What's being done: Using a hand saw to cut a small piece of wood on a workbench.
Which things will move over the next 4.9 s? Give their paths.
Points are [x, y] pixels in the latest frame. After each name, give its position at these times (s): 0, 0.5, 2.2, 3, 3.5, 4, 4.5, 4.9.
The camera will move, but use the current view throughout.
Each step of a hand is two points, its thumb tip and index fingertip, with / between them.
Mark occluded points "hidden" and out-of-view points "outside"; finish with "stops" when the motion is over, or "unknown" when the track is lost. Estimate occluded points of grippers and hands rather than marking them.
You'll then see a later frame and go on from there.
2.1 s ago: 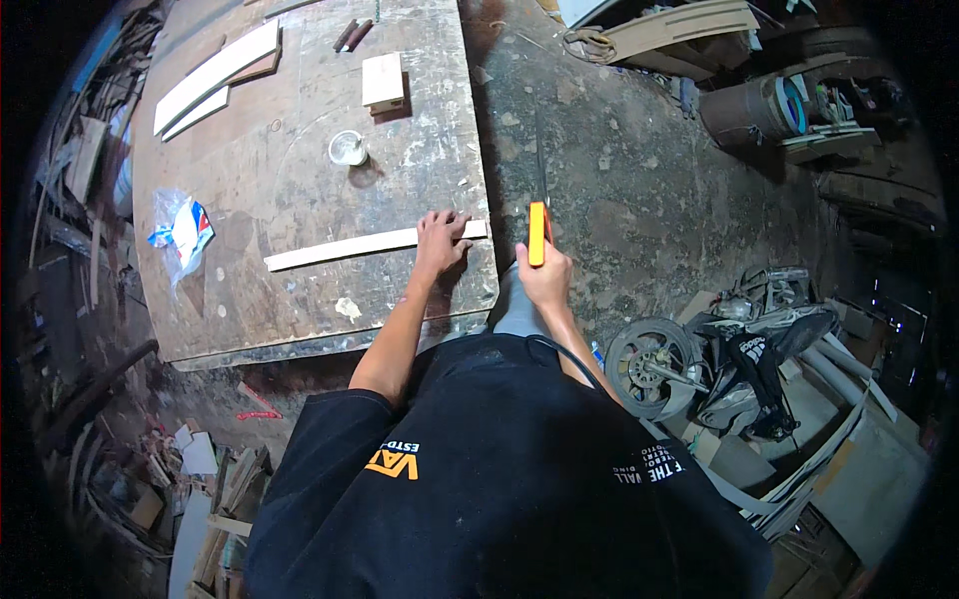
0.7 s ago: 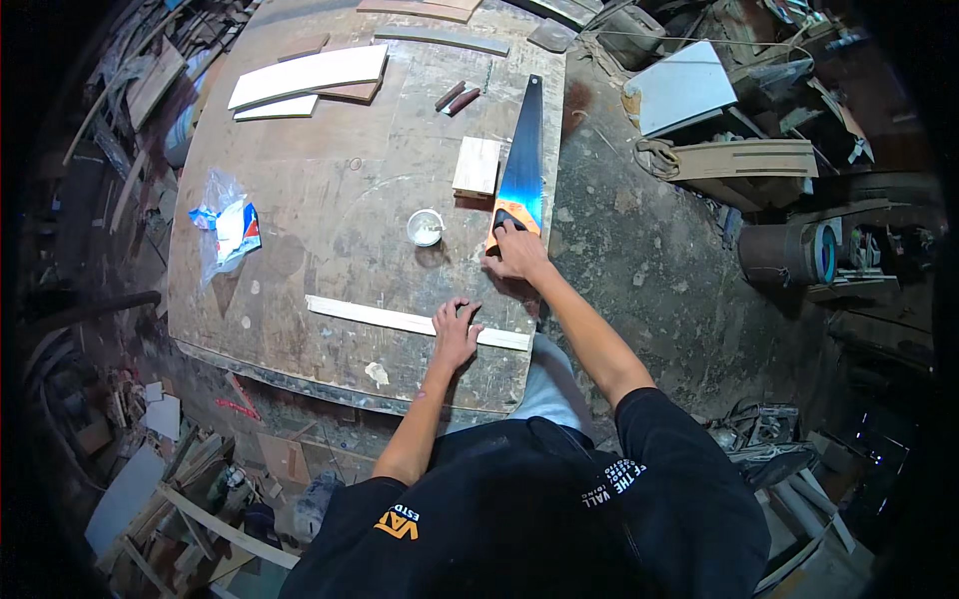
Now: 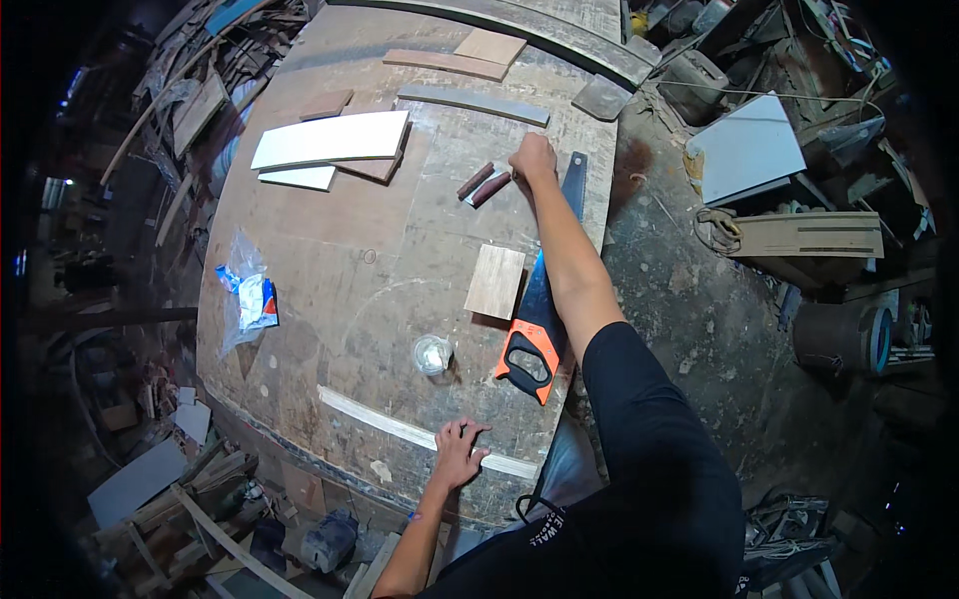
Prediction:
hand saw with orange handle: [542, 292] [542, 292] [560, 398] [497, 486] [515, 435] [526, 416] [528, 422] [527, 425]
long pale wood strip: [424, 437] [430, 434] [431, 417] stops
pencil: [517, 168] [640, 271] [605, 498] [552, 489] [556, 457] [559, 440] [557, 483] [542, 479]
left hand: [489, 453]/[487, 429] [490, 449]/[490, 427] [536, 463]/[535, 438] [410, 529]/[429, 528] [437, 490]/[439, 484] [523, 473]/[529, 439] [516, 473]/[527, 438] [516, 482]/[528, 441]
right hand: [518, 157]/[525, 151] [641, 275]/[634, 256] [622, 493]/[602, 477] [524, 473]/[533, 475] [530, 439]/[540, 450] [544, 429]/[558, 430] [545, 471]/[550, 465] [530, 469]/[534, 463]

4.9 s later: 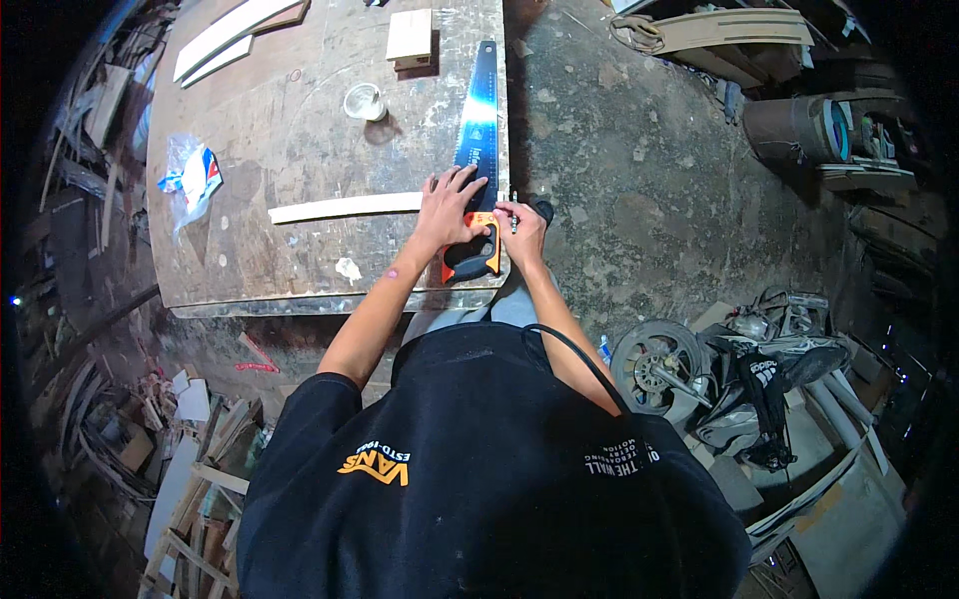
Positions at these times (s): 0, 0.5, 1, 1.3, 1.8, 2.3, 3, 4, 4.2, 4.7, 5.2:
left hand: [488, 230]/[485, 178] [491, 233]/[485, 180] [488, 208]/[485, 181] stops
right hand: [498, 211]/[500, 204] [499, 213]/[502, 208] [515, 205]/[521, 203] [508, 208]/[513, 206] [506, 204]/[509, 205] [505, 203]/[508, 207] [503, 216]/[511, 226] [505, 203]/[508, 209] [505, 211]/[510, 220] [504, 199]/[507, 206] [505, 198]/[509, 205]

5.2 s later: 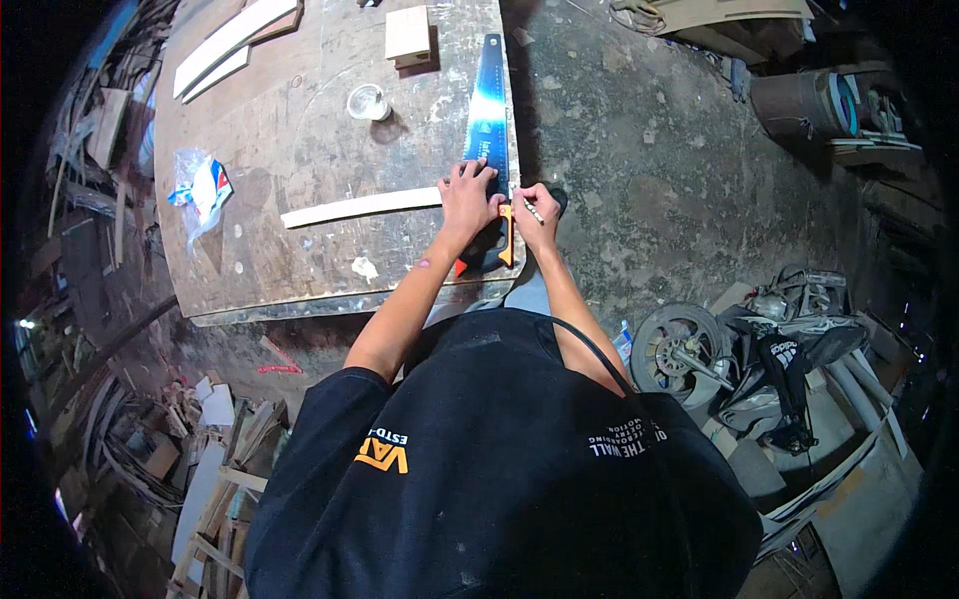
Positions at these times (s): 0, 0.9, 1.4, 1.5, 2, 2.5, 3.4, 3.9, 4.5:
hand saw with orange handle: [487, 151] [489, 160] [485, 161] [489, 157] [442, 88] [397, 124] [651, 103] [656, 214] [565, 196]
pencil: [532, 210] [583, 228] [632, 151] [631, 129] [486, 35] hidden hidden hidden hidden
left hand: [499, 199]/[493, 174] [499, 245]/[452, 212] [470, 250]/[459, 250] [469, 250]/[457, 250] [469, 281]/[446, 287] [472, 282]/[450, 291] [587, 221]/[575, 221] [497, 219]/[484, 183] [520, 201]/[506, 186]
right hand: [517, 189]/[521, 196] [570, 214]/[575, 217] [612, 140]/[615, 143] [612, 120]/[617, 123] [476, 22]/[487, 33] [467, 8]/[478, 17] [597, 266]/[615, 239] [652, 269]/[647, 275] [581, 221]/[577, 241]

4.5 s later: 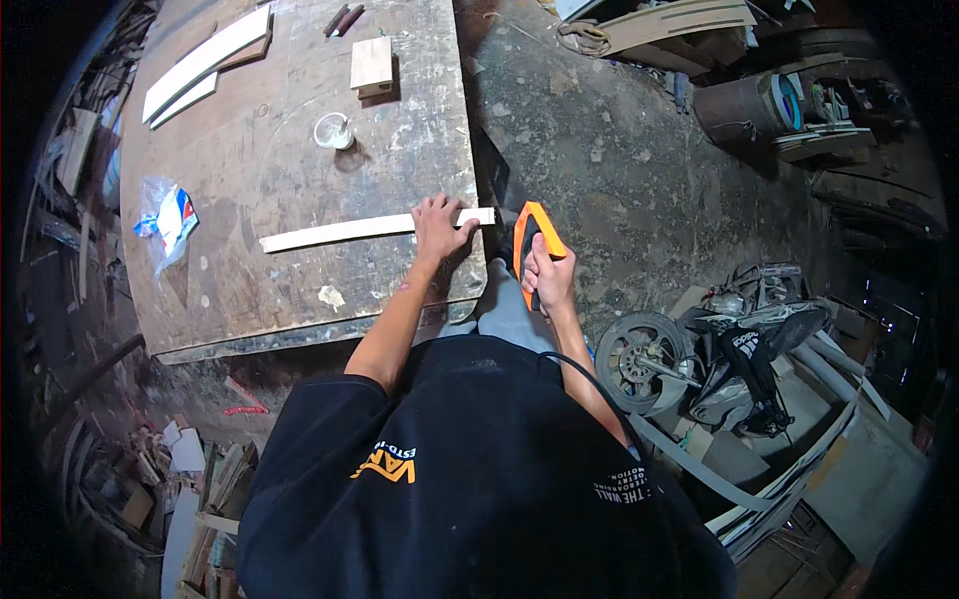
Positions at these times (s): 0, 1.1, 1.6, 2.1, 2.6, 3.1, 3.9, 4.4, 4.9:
hand saw with orange handle: [521, 213] [500, 201] [499, 195] [497, 208] [495, 210] [498, 198] [494, 200] [497, 201] [492, 193]
left hand: [477, 223]/[463, 209] [482, 216]/[465, 210] [482, 216]/[465, 210] [480, 218]/[463, 212] [480, 217]/[463, 210] [483, 218]/[465, 212] [482, 223]/[465, 216] [478, 211]/[463, 209] [466, 193]/[460, 198]
right hand: [539, 235]/[535, 254] [509, 187]/[518, 215] [507, 182]/[517, 211] [518, 190]/[508, 224] [521, 199]/[512, 228] [522, 185]/[513, 213] [517, 200]/[508, 227] [515, 203]/[505, 227] [516, 194]/[508, 221]

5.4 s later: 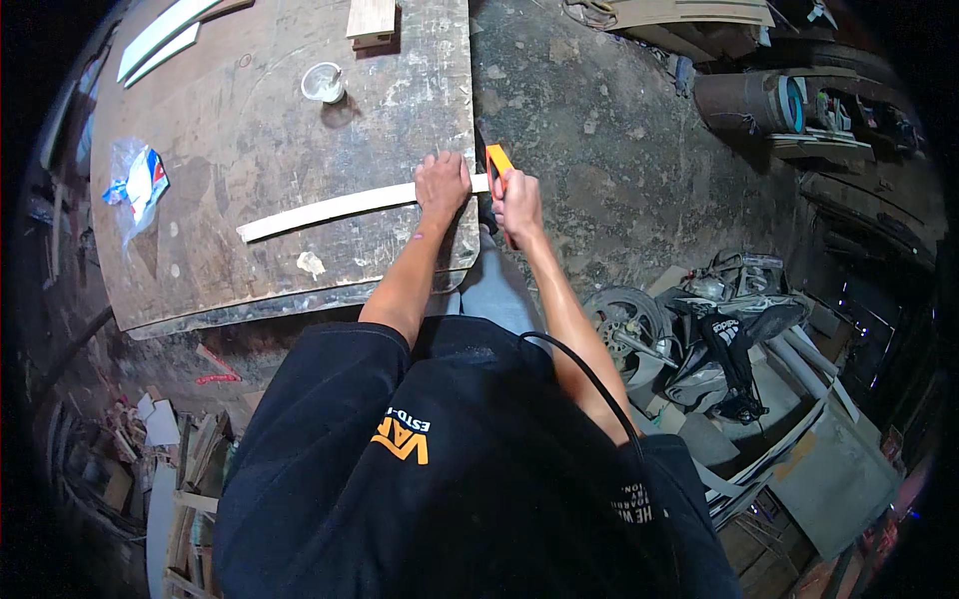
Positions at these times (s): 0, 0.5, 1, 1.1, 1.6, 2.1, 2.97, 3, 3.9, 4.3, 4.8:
hand saw with orange handle: [493, 165] [496, 176] [504, 175] [500, 162] [506, 180] [499, 187] [498, 187] [502, 187] [497, 177] [505, 166] [505, 175]
right hand: [506, 161]/[500, 189] [522, 194]/[509, 218] [505, 191]/[516, 213] [497, 196]/[511, 207] [502, 208]/[513, 214] [493, 223]/[504, 229] [492, 230]/[502, 239] [492, 227]/[503, 236] [487, 203]/[497, 210] [494, 200]/[500, 204] [499, 204]/[511, 209]

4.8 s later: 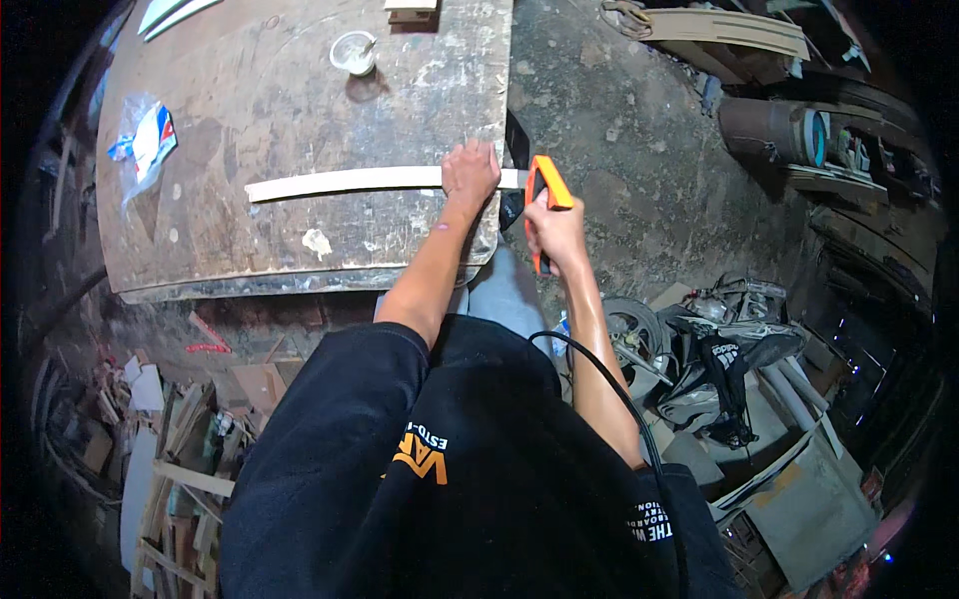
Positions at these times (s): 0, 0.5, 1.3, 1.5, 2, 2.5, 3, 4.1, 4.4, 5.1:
hand saw with orange handle: [535, 172] [528, 157] [525, 166] [530, 144] [530, 169] [527, 152] [529, 169] [537, 168] [530, 179] [532, 183]
right hand: [525, 202]/[538, 208] [520, 200]/[531, 209] [518, 188]/[522, 196] [522, 171]/[528, 180] [525, 193]/[531, 198] [523, 185]/[531, 191] [520, 198]/[529, 203] [529, 196]/[539, 201] [514, 213]/[532, 221] [521, 221]/[534, 226]

